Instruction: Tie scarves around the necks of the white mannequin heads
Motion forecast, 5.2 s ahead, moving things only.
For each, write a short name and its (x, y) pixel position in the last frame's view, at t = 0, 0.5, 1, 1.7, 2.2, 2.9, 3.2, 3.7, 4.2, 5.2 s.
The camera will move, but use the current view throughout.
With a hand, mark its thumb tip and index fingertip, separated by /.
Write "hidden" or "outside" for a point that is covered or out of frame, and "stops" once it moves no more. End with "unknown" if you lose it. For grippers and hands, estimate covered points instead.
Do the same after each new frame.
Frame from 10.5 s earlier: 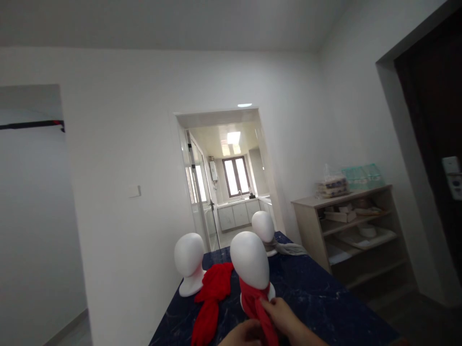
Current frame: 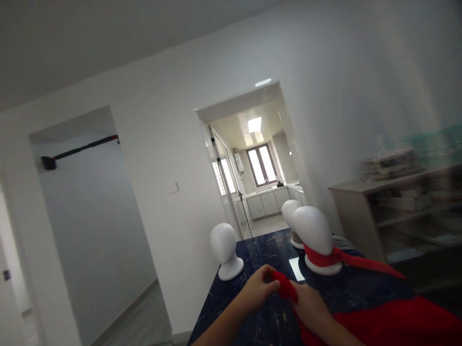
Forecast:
white mannequin head: (225, 249) (225, 247) (244, 256) (282, 275) stops
red scarf: (339, 322) (344, 316) (347, 310) (380, 287) (384, 286) outside outside outside (351, 299) (325, 279)
left hand: (276, 287)/(276, 280) (233, 266)/(223, 262) unknown

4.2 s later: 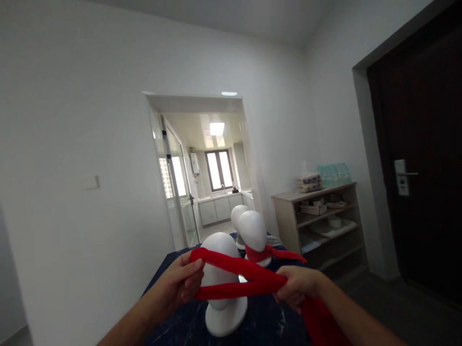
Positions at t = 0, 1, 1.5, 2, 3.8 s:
red scarf: (267, 282) (258, 274) (272, 295) (276, 293) (240, 322)
left hand: (204, 259)/(198, 275) (177, 257)/(178, 257) (203, 327)/(208, 341) (246, 307)/(244, 292) (245, 312)/(241, 298)
right hand: (280, 300)/(277, 302) (237, 238)/(237, 243) (236, 275)/(237, 284) (233, 286)/(238, 289) (253, 305)/(246, 302)

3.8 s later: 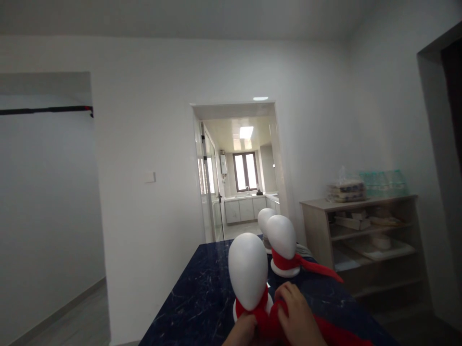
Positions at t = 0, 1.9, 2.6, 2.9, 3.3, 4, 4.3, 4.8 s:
red scarf: (267, 322) (262, 323) (258, 329) (258, 330) (252, 331) (251, 320) (250, 329) (253, 325)
left hand: (272, 314)/(269, 299) (253, 335)/(258, 323) (243, 329)/(247, 318) (245, 335)/(246, 321) (244, 322)/(246, 317) (231, 314)/(242, 302) (223, 338)/(234, 326) (238, 326)/(242, 319)
right hand: (281, 309)/(274, 305) (280, 302)/(275, 301) (281, 300)/(275, 298) (282, 301)/(276, 299) (286, 299)/(278, 295) (283, 299)/(276, 297) (286, 300)/(277, 295) (279, 310)/(274, 309)

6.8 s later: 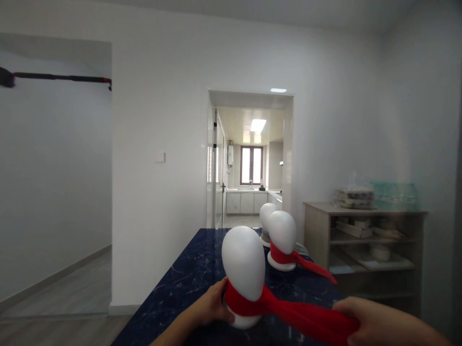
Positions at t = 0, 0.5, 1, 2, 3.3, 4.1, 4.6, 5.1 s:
white mannequin head: hidden (245, 269) (245, 269) (401, 197) hidden (304, 264) (302, 263) (265, 256)
red scarf: hidden hidden (254, 305) (376, 268) hidden (304, 293) (309, 295) (317, 307)

